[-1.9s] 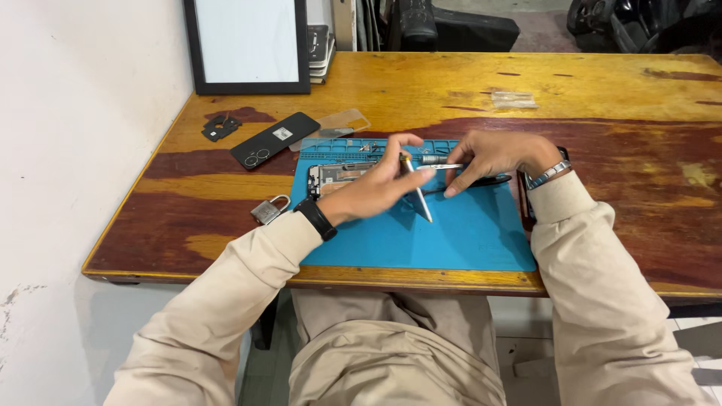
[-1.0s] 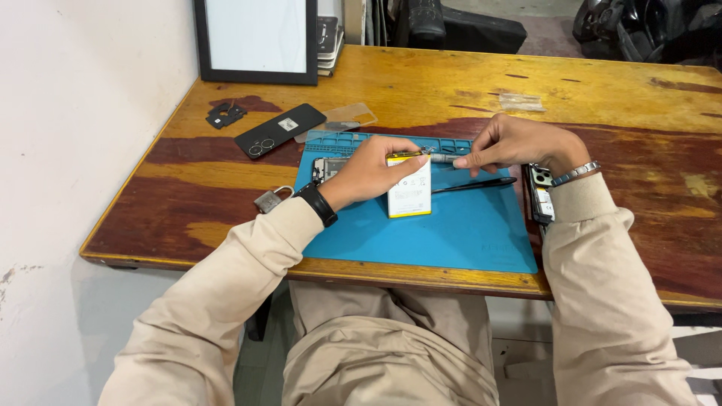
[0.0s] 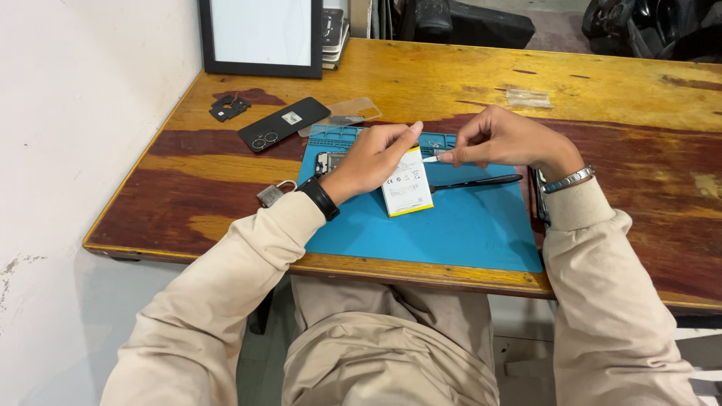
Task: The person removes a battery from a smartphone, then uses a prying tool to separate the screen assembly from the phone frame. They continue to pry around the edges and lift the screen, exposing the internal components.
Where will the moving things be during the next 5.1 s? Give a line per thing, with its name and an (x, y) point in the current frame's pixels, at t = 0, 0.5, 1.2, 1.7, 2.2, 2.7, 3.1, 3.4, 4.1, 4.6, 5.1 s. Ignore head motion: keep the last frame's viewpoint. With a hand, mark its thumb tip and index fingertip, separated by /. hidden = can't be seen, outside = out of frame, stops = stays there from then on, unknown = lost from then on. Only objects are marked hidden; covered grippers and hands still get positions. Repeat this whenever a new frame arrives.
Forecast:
thin metal blade prying tool: (440, 158) (440, 152) (436, 152) (430, 158) (428, 159) (426, 164) (423, 172) (423, 178) (427, 181) (428, 179) (428, 173)
left hand: (421, 129)/(412, 161) (424, 149)/(423, 155) (424, 151)/(421, 157) (425, 143)/(415, 166) (422, 142)/(414, 163) (419, 136)/(414, 161) (422, 135)/(406, 160) stops
right hand: (445, 162)/(465, 172) (444, 154)/(485, 163) (444, 154)/(486, 160) (436, 159)/(476, 163) (435, 161)/(479, 163) (430, 165)/(474, 165) (429, 170)/(472, 174) (428, 181)/(472, 179) (433, 184)/(473, 181) (437, 181)/(481, 173) (440, 175)/(484, 169)

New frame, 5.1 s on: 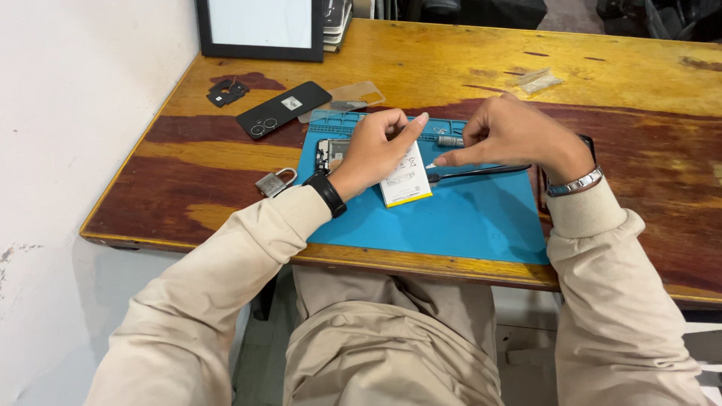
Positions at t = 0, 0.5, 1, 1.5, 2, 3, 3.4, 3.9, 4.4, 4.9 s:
thin metal blade prying tool: (433, 165) (432, 167) (432, 168) (432, 167) (433, 174) (434, 181) (433, 176) (435, 185) (459, 164) (440, 162)
left hand: (426, 120)/(407, 146) (426, 122)/(408, 147) (427, 123)/(408, 147) (427, 126)/(408, 146) (428, 132)/(409, 150) (428, 141)/(411, 160) (427, 141)/(411, 161) (426, 136)/(411, 160) (391, 109)/(426, 158) (383, 107)/(429, 145)
right hand: (445, 167)/(491, 161) (444, 171)/(491, 162) (443, 172)/(490, 162) (443, 170)/(488, 161) (444, 175)/(490, 165) (444, 187)/(482, 174) (442, 180)/(477, 166) (449, 188)/(487, 173) (458, 190)/(496, 170) (433, 183)/(448, 176)

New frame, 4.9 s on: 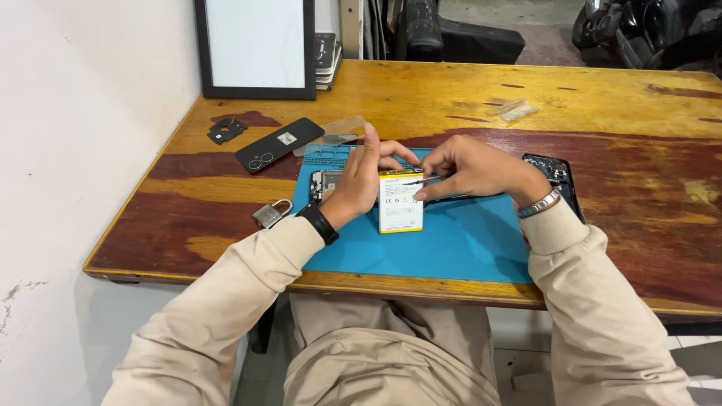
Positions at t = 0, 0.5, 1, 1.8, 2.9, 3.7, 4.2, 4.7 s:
white battery with yellow edges: (400, 202) (402, 201) (402, 202) (421, 200) (411, 202) (411, 199) (410, 198) (420, 198)
thin metal blade prying tool: (426, 179) (427, 178) (435, 172) (435, 159) (425, 179) (429, 179) (447, 173) (461, 168)
left hand: (370, 130)/(416, 164) (371, 129)/(413, 169) (387, 135)/(420, 170) (411, 158)/(425, 166) (403, 167)/(400, 173) (403, 166)/(400, 171) (404, 168)/(403, 167) (416, 220)/(418, 165)
right hand: (421, 200)/(435, 193) (422, 198)/(442, 193) (426, 195)/(446, 194) (427, 171)/(432, 170) (399, 196)/(431, 184) (404, 199)/(440, 181) (447, 219)/(481, 208) (471, 192)/(471, 179)

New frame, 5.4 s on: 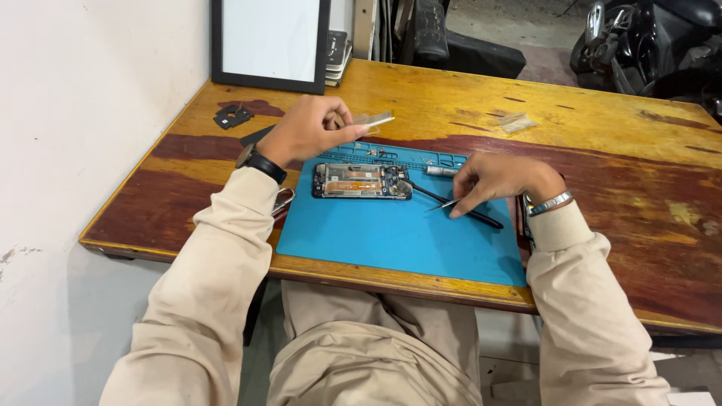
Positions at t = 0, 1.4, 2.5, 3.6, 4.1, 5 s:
white battery with yellow edges: (367, 122) (325, 132) stops
thin metal blade prying tool: (449, 204) (431, 188) (441, 192) (441, 198) (447, 198) (460, 198)
phone frame with circuit board: (362, 180) (370, 178) (370, 177) (376, 179) (373, 184) (380, 170)
black toothbrush: (455, 205) (451, 196) (472, 217) stops
left hand: (363, 134)/(346, 130) (371, 199)/(373, 187) (376, 185)/(367, 184) (384, 188)/(381, 182) (384, 192)/(378, 186) (387, 172)/(384, 166)
right hand: (457, 216)/(463, 207) (437, 202)/(445, 191) (449, 198)/(448, 193) (448, 205)/(449, 196) (449, 202)/(451, 198) (399, 196)/(407, 133)

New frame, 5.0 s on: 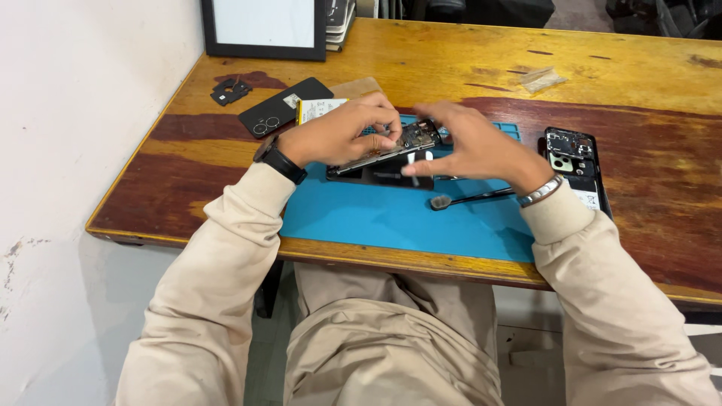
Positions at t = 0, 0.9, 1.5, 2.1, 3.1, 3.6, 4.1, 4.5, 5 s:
thin metal blade prying tool: (451, 178) (451, 178) (451, 178) (451, 178) (451, 178) (474, 173) (483, 139) (397, 82) (342, 90)
phone frame with circuit board: (386, 148) (399, 120) (407, 110) (443, 85) (379, 145) (366, 145) (397, 157) (394, 139) (393, 136)
left hand: (393, 150)/(390, 143) (395, 159)/(397, 111) (390, 161)/(383, 58) (384, 184)/(379, 86) (392, 108)/(421, 109) (378, 72)/(403, 125) (416, 126)/(418, 111) (348, 63)/(419, 69) (356, 69)/(422, 69)
right hand: (407, 175)/(413, 105) (419, 135)/(423, 94) (432, 130)/(437, 80) (471, 97)/(483, 57) (455, 169)/(455, 125) (475, 175)/(473, 167) (465, 126)/(462, 118) (439, 82)/(440, 59) (398, 103)/(388, 88)

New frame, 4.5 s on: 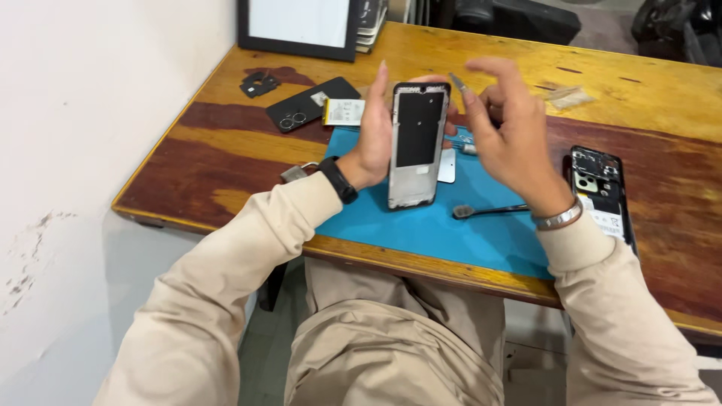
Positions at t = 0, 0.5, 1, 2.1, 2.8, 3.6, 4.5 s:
thin metal blade prying tool: (467, 92) (423, 102) (428, 100) (427, 107) (425, 138) (424, 193) (419, 196)
phone frame with circuit board: (417, 145) (417, 142) (420, 141) (423, 143) (411, 136) (398, 140) (404, 141)
left hand: (380, 66)/(450, 78) (388, 73)/(453, 78) (391, 73)/(452, 77) (397, 78)/(460, 70) (385, 69)/(442, 59) (370, 76)/(428, 75) (378, 74)/(441, 74)
right hand: (469, 93)/(472, 70) (427, 110)/(419, 95) (430, 108)/(423, 96) (425, 116)/(417, 99) (408, 137)/(416, 126) (407, 202)/(411, 200) (405, 203)/(420, 202)

